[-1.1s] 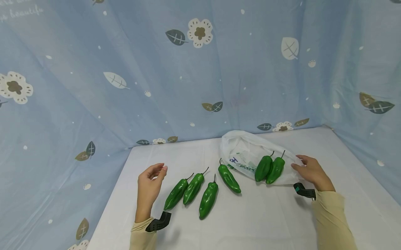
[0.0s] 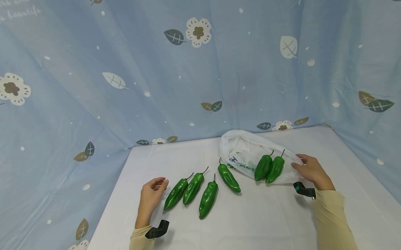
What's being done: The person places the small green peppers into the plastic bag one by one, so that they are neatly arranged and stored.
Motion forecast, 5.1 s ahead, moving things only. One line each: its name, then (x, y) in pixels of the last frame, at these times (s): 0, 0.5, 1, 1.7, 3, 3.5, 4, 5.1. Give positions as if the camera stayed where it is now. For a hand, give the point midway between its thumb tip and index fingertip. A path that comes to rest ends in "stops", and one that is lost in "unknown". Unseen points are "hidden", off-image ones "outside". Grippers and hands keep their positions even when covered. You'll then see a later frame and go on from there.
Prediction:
small green pepper: (175, 194) (175, 194) (175, 194) (178, 194) (177, 194) (175, 193) (175, 190) (179, 181)
left hand: (164, 181) (167, 188) (168, 191) (172, 194) (173, 196) (171, 194) (169, 191) (174, 182)

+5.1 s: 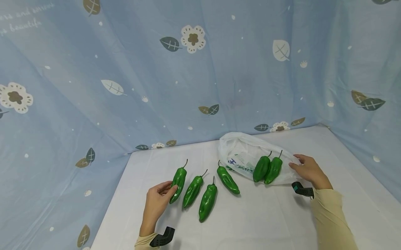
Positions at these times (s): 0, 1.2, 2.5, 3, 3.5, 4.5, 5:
small green pepper: (178, 184) (190, 170) (210, 157) (218, 156) (225, 154) (238, 153) (242, 154)
left hand: (173, 186) (186, 171) (206, 159) (214, 157) (221, 155) (235, 154) (239, 154)

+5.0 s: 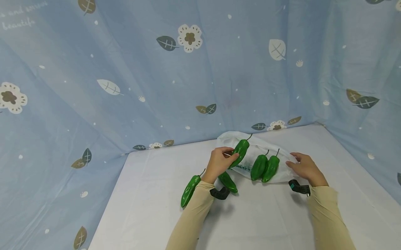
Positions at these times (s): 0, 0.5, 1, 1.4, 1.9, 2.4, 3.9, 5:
small green pepper: (239, 153) (243, 156) (246, 159) (247, 161) (249, 163) stops
left hand: (237, 153) (241, 156) (244, 159) (245, 162) (246, 163) (248, 165) (241, 158) (220, 157)

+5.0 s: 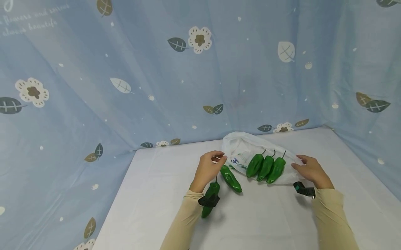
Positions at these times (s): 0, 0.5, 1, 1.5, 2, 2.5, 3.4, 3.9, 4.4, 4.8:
left hand: (226, 156) (210, 157) (196, 162) (190, 168) (187, 176) (187, 181) (190, 188) (191, 191) (191, 191) (188, 188)

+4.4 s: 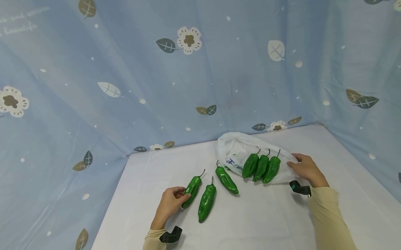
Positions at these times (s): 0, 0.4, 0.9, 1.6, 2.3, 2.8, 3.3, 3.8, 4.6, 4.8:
small green pepper: (192, 192) (189, 189) (188, 185) (189, 182) (191, 178) (193, 175) (199, 169) (205, 162) (213, 157) (215, 155)
left hand: (187, 195) (184, 192) (183, 189) (184, 185) (186, 181) (189, 177) (194, 171) (200, 165) (208, 158) (210, 157)

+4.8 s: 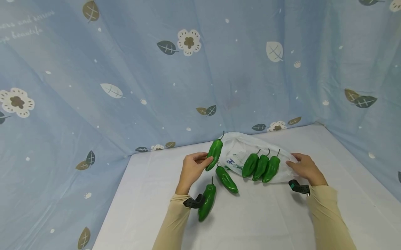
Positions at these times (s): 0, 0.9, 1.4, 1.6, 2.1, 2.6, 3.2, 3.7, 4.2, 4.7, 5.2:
small green pepper: (214, 154) (224, 150) (229, 150) (231, 152) (233, 155) (235, 157) (236, 160) (237, 160) (240, 161) stops
left hand: (210, 157) (220, 152) (225, 152) (227, 153) (230, 156) (231, 159) (233, 161) (233, 161) (237, 163) stops

